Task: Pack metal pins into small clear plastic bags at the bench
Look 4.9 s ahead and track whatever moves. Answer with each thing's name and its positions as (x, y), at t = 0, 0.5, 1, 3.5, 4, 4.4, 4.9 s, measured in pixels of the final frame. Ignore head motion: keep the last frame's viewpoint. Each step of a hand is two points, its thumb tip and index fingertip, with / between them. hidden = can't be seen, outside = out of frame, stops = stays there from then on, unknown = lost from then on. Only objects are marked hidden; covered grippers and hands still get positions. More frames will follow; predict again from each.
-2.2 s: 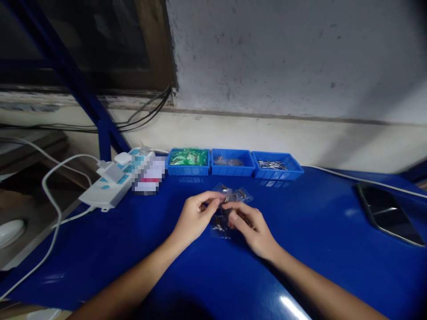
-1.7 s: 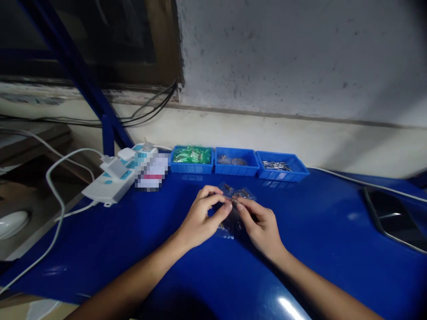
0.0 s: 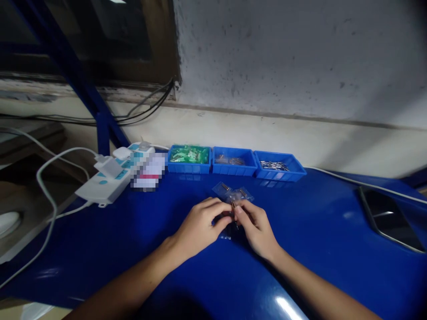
small clear plastic bag of metal pins: (234, 212) (223, 209) (218, 145) hidden (219, 207) (230, 208) (227, 193)
left hand: (230, 216)/(236, 215) (222, 197)/(224, 212) (217, 158)/(221, 147) unknown
right hand: (237, 208)/(233, 217) (229, 216)/(221, 199) (230, 212)/(224, 206) (230, 207)/(229, 216) (234, 213)/(226, 208) (238, 205)/(228, 209) (251, 193)/(243, 205)

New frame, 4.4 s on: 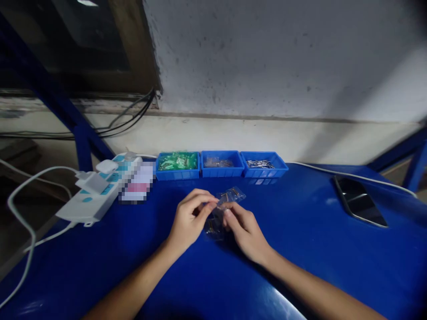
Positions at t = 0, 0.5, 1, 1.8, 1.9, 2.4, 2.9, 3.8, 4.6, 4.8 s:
small clear plastic bag of metal pins: (220, 210) (215, 196) (219, 209) (223, 206) (222, 210) (216, 205) (221, 214) (221, 218) (215, 212) (215, 213)
left hand: (213, 202)/(218, 203) (206, 202)/(213, 202) (211, 199)/(218, 209) (218, 213)/(221, 210) (216, 207)/(219, 210) (211, 202)/(212, 203) (210, 212)/(218, 219) (215, 209)/(218, 219) (204, 208)/(203, 200) (205, 205)/(206, 204)
right hand: (226, 207)/(218, 211) (237, 194)/(231, 206) (231, 217)/(223, 215) (228, 210)/(225, 207) (231, 211)/(226, 207) (226, 219)/(219, 218) (226, 217)/(224, 220) (230, 220)/(224, 220) (224, 213)/(220, 209) (225, 212)/(220, 210)

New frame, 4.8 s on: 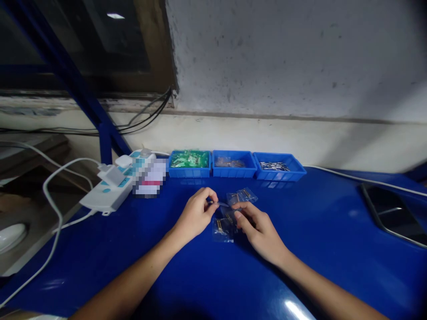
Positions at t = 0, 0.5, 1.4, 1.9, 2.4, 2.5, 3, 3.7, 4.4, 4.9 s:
small clear plastic bag of metal pins: (226, 212) (233, 211) (240, 210) (228, 215) (239, 209) (242, 208) (229, 217) (235, 217) (236, 220) (230, 214)
left hand: (216, 204)/(217, 203) (222, 212)/(233, 218) (230, 213)/(234, 212) (223, 199)/(229, 211) (228, 212)/(240, 209) (229, 214)/(243, 211) (226, 200)/(234, 218) (233, 211)/(238, 215) (225, 213)/(235, 222) (225, 201)/(227, 216)
right hand: (237, 212)/(232, 211) (240, 212)/(241, 215) (247, 211)/(238, 216) (239, 218)/(230, 214) (245, 213)/(237, 213) (246, 212)/(239, 219) (238, 218)/(229, 209) (235, 218)/(236, 234) (243, 211)/(240, 230) (239, 218)/(229, 207)

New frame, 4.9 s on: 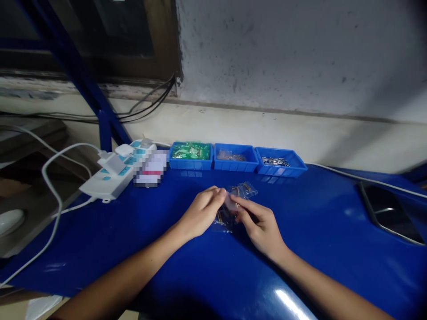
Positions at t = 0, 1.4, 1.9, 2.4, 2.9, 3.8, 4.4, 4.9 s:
small clear plastic bag of metal pins: (230, 204) (234, 204) (244, 204) (242, 194) (232, 199) (238, 203) (234, 202) (232, 204)
left hand: (226, 191)/(228, 206) (235, 195)/(232, 187) (234, 203)/(236, 208) (236, 199)/(239, 199) (226, 182)/(231, 201) (235, 201)/(230, 196) (224, 197)/(230, 205) (232, 197)/(233, 208)
right hand: (239, 209)/(229, 198) (236, 220)/(237, 224) (251, 199)/(240, 210) (249, 193)/(244, 197) (244, 199)/(238, 198) (248, 200)/(245, 192) (235, 202)/(233, 201) (241, 205)/(233, 199)

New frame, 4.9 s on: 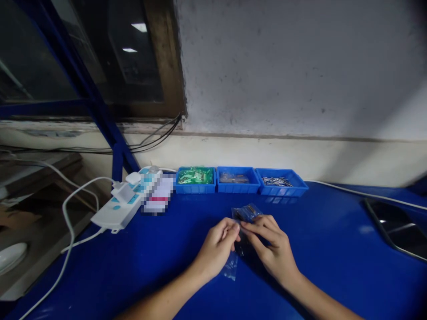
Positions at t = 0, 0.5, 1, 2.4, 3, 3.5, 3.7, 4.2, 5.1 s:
left hand: (239, 224)/(240, 234) (234, 225)/(239, 224) (239, 230)/(245, 236) (235, 225)/(238, 236) (234, 226)/(241, 224) (239, 235)/(245, 229) (236, 224)/(240, 230) (236, 233)/(249, 233) (226, 211)/(234, 235)
right hand: (248, 231)/(240, 225) (250, 227)/(239, 226) (252, 226)/(245, 225) (253, 233)/(243, 227) (260, 225)/(248, 253) (252, 226)/(253, 230) (248, 236)/(248, 234) (256, 229)/(251, 240) (249, 236)/(247, 239)

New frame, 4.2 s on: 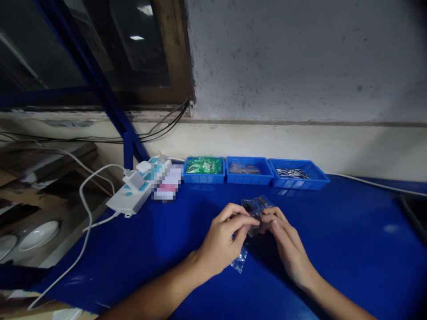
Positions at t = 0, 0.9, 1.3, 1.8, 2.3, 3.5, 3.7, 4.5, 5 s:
small clear plastic bag of metal pins: (258, 224) (249, 228) (247, 221) (254, 222) (249, 217) hidden hidden (242, 207) (247, 213)
left hand: (246, 224)/(260, 224) (235, 201)/(243, 226) (242, 213)/(244, 216) (256, 232)/(258, 229) (243, 209)/(246, 215) (253, 227)/(259, 233) (250, 219)/(257, 230) (233, 201)/(234, 199) (236, 211)/(245, 215)
right hand: (268, 221)/(261, 232) (260, 227)/(257, 231) (257, 225)/(253, 225) (260, 223)/(253, 217) (258, 230)/(249, 228) unknown

